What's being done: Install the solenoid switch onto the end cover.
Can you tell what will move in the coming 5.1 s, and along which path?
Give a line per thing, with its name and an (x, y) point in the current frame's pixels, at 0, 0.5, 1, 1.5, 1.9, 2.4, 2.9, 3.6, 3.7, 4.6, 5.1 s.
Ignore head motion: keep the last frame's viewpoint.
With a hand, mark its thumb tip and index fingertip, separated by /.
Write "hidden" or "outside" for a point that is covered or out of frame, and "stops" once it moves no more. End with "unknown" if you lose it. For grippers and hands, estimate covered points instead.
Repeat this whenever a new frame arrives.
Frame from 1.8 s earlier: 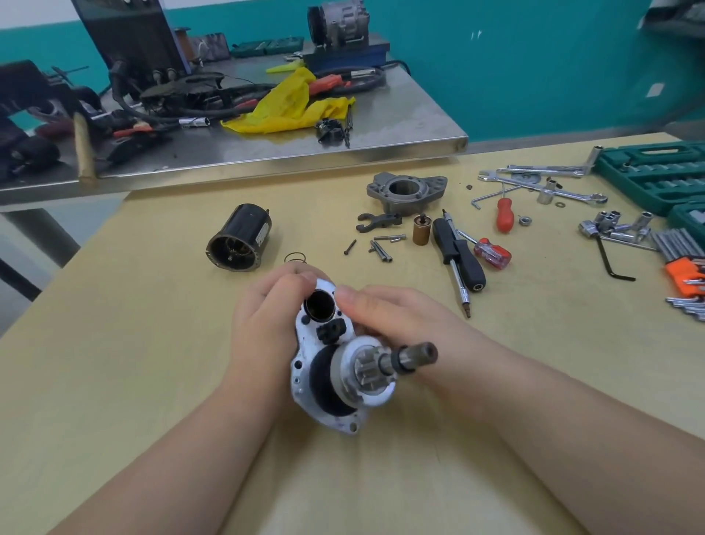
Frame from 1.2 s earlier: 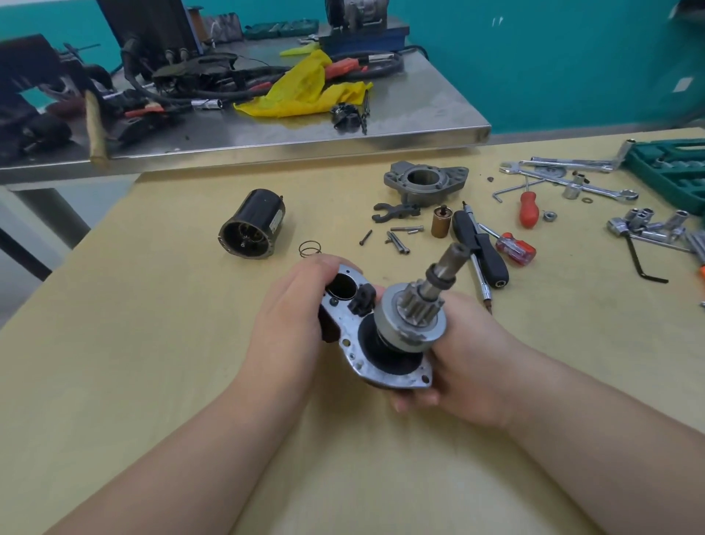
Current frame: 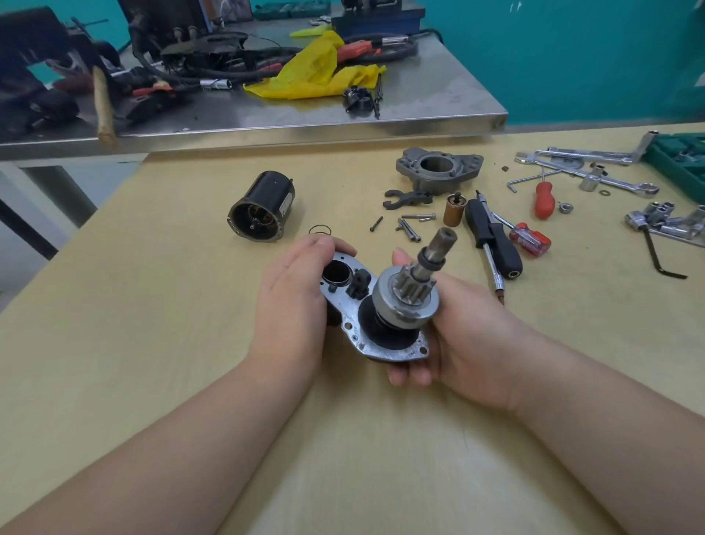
metal end cover with pinion drive shaft: (392, 314) (398, 331) (398, 329) (402, 320) (421, 267) (429, 271) (426, 270) (384, 290) (382, 292) (414, 298) (398, 289)
black solenoid switch: (334, 287) (342, 294) (343, 293) (341, 297) (354, 301) (358, 305) (357, 308) (347, 305) (350, 308) (355, 308) (362, 306)
left hand: (329, 243)/(353, 257) (338, 255)/(363, 273) (342, 246)/(364, 273) (348, 249)/(369, 271) (346, 230)/(371, 253) (354, 256)/(375, 261) (350, 261)/(374, 266) (328, 263)/(355, 260) (333, 263)/(359, 263) (345, 264)/(362, 268) (372, 235)/(368, 271)
right hand: (384, 259)/(366, 318) (387, 300)/(376, 333) (389, 304)/(365, 332) (391, 297)/(369, 323) (428, 213)/(394, 274) (432, 235)/(409, 286) (429, 232)/(409, 287) (392, 275)/(388, 267) (387, 280)/(384, 277) (375, 290)/(367, 284) (397, 286)/(380, 276)

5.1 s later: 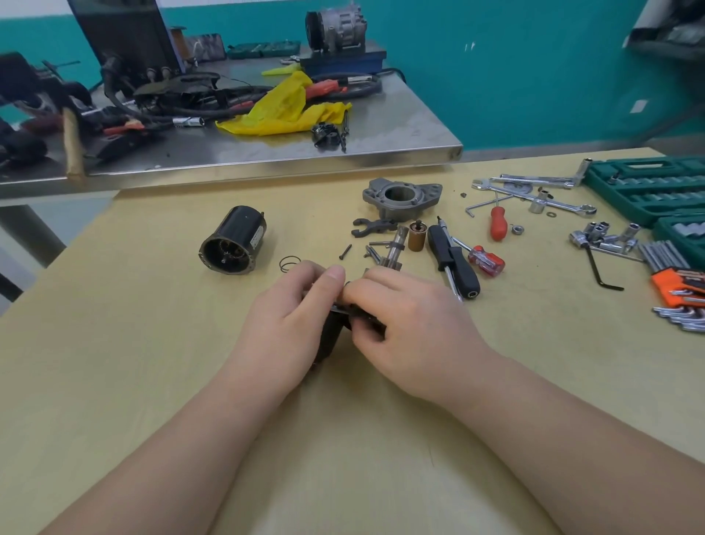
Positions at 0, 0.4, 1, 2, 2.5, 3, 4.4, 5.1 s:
metal end cover with pinion drive shaft: (363, 315) (367, 307) (360, 331) (369, 339) (373, 355) (379, 356) (383, 354) (389, 354)
black solenoid switch: (329, 334) (325, 321) (322, 307) (314, 298) (318, 311) (321, 313) (333, 306) (334, 310)
left hand: (335, 267)/(335, 300) (344, 270)/(333, 267) (367, 299)/(328, 279) (357, 324)/(319, 283) (354, 328)/(336, 278) (360, 330)/(339, 282) (377, 320)/(353, 268) (360, 307)/(356, 287)
right hand: (363, 313)/(346, 304) (364, 299)/(362, 301) (364, 300)/(347, 292) (371, 294)/(342, 291) (364, 303)/(347, 309) (359, 296)/(354, 308) (366, 287)/(364, 308) (366, 293)/(366, 314)

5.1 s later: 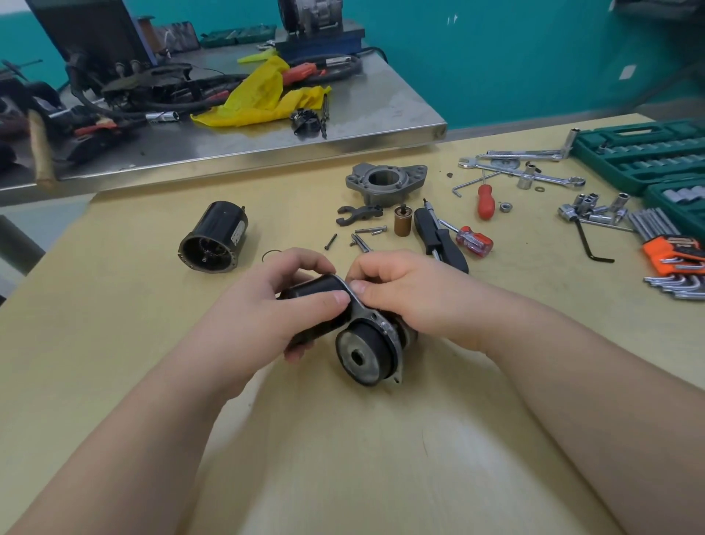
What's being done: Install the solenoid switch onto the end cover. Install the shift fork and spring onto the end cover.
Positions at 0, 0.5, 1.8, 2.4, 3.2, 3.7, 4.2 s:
metal end cover with pinion drive shaft: (377, 344) (380, 342) (377, 334) (366, 315) (362, 314) stops
black solenoid switch: (316, 303) (323, 298) (301, 313) (266, 294) (203, 271) (214, 278) (202, 276)
left hand: (342, 299)/(339, 278) (350, 298)/(341, 278) (322, 327)/(329, 281) (290, 314)/(283, 264) (241, 290)/(202, 226) (228, 279)/(194, 238) (227, 289)/(195, 233)
right hand: (350, 283)/(352, 305) (352, 281)/(356, 303) (385, 251)/(391, 258) (343, 315)/(372, 314) (333, 306)/(374, 311) (332, 305)/(374, 313) (329, 302)/(375, 315)

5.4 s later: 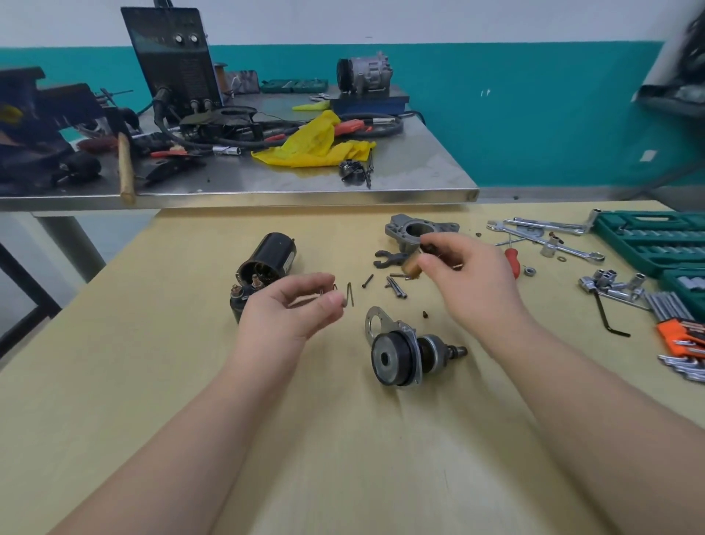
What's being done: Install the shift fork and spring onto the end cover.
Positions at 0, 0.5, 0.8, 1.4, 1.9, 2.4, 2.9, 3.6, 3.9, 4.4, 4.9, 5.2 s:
thin coil spring: (343, 295) (377, 299) (354, 293) (324, 285) (347, 290) (356, 319) (348, 308) (343, 307) (349, 314) (359, 318) (359, 298) (400, 275)
copper-colored solenoid plunger: (416, 261) (387, 296) (355, 290) (321, 284) (346, 291) (358, 317) (352, 308) (347, 306) (354, 313) (363, 317) (361, 298) (384, 291)
black plastic shift fork: (391, 258) (391, 258) (391, 258) (387, 255) (407, 266) (417, 291) (413, 294) (403, 300) (403, 301) (407, 304) (391, 296) (414, 311)
left hand: (338, 295)/(332, 279) (370, 316)/(373, 300) (350, 289)/(363, 281) (313, 275)/(334, 266) (348, 304)/(348, 277) (371, 339)/(371, 298) (365, 329)/(361, 286) (362, 329)/(350, 282) (376, 335)/(362, 290) (371, 337)/(367, 290) (372, 307)/(367, 275) (379, 301)/(383, 280)
right hand: (423, 253)/(416, 235) (392, 298)/(394, 275) (397, 257)/(387, 231) (401, 254)/(386, 248) (412, 278)/(405, 249) (409, 304)/(432, 281) (404, 301)/(414, 279) (413, 287)/(406, 274) (414, 284)/(409, 278) (419, 286)/(410, 286) (411, 282)/(396, 296) (388, 309)/(380, 267)

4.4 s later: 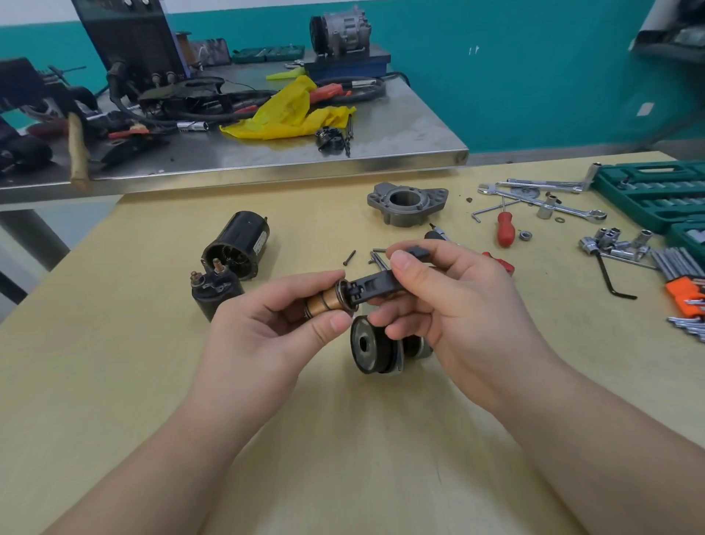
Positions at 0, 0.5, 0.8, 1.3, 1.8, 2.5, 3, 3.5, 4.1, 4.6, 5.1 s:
metal end cover with pinion drive shaft: (383, 345) (383, 345) (383, 345) (383, 345) (411, 327) (357, 326) (353, 334) (356, 337) (365, 322) (369, 308) (361, 328)
black solenoid switch: (216, 293) (216, 293) (216, 293) (216, 293) (216, 293) (216, 293) (216, 293) (216, 293) (216, 293) (222, 292) (261, 245)
thin coil spring: (328, 301) (326, 277) (377, 247) (441, 209) (419, 224) (383, 252) (391, 272) (385, 262) (392, 264) (391, 266) (387, 269)
copper-colored solenoid plunger: (329, 300) (325, 277) (353, 267) (444, 211) (426, 226) (385, 253) (376, 269) (369, 259) (380, 259) (376, 261) (370, 265)
black plastic shift fork: (386, 280) (367, 273) (393, 288) (463, 268) (443, 275) (386, 307) (383, 323) (388, 320) (402, 276) (399, 277) (396, 278)
left hand: (342, 322)/(336, 268) (339, 287)/(334, 250) (347, 280)/(355, 255) (389, 284)/(341, 267) (427, 315)/(373, 323) (343, 315)/(342, 289) (340, 315)/(345, 285) (346, 323)/(345, 285) (381, 319)/(361, 278) (246, 303)/(213, 274) (255, 244)/(276, 235)
right hand: (397, 258)/(388, 259) (388, 255)/(373, 272) (359, 288)/(348, 239) (457, 224)/(442, 199) (434, 235)/(438, 214) (386, 278)/(385, 249) (383, 287)/(376, 262) (387, 275)/(381, 246) (382, 273)/(374, 243) (382, 276)/(370, 263) (379, 281)/(369, 262)

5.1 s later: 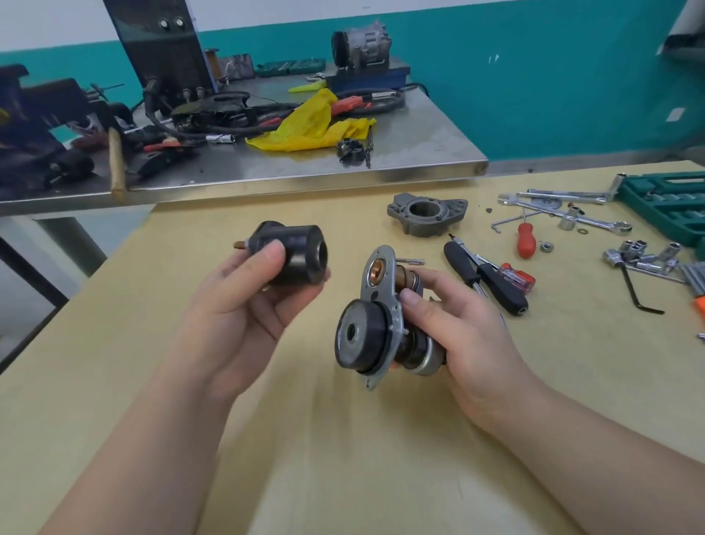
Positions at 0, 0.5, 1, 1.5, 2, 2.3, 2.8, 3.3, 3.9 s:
metal end cover with pinion drive shaft: (383, 336) (376, 358) (381, 355) (382, 359) (398, 358) (392, 361) (425, 385) (449, 394) (420, 315)
black solenoid switch: (291, 256) (311, 275) (326, 291) (324, 298) (331, 296) (335, 304) (348, 349) (370, 372) (345, 322)
thin coil spring: (409, 280) (404, 285) (397, 282) (391, 291) (394, 287) (393, 290) (398, 311) (414, 331) (368, 273)
copper-colored solenoid plunger: (392, 276) (390, 284) (389, 282) (385, 291) (387, 287) (387, 291) (393, 315) (410, 334) (367, 276)
black plastic shift fork: (419, 289) (417, 291) (419, 292) (414, 298) (420, 293) (414, 294) (426, 344) (443, 346) (397, 275)
left hand: (286, 256)/(303, 246) (297, 257)/(325, 257) (323, 270)/(341, 271) (319, 274)/(336, 288) (334, 275)/(348, 280) (332, 280)/(340, 293) (362, 311)/(375, 325) (395, 326)/(404, 367) (341, 276)/(376, 304)
right hand: (401, 292)/(391, 273) (408, 295)/(395, 268) (406, 297)/(403, 267) (398, 301)/(397, 268) (411, 295)/(402, 266) (405, 302)/(393, 266) (403, 312)/(393, 287) (415, 316)/(407, 309) (414, 288)/(412, 287)

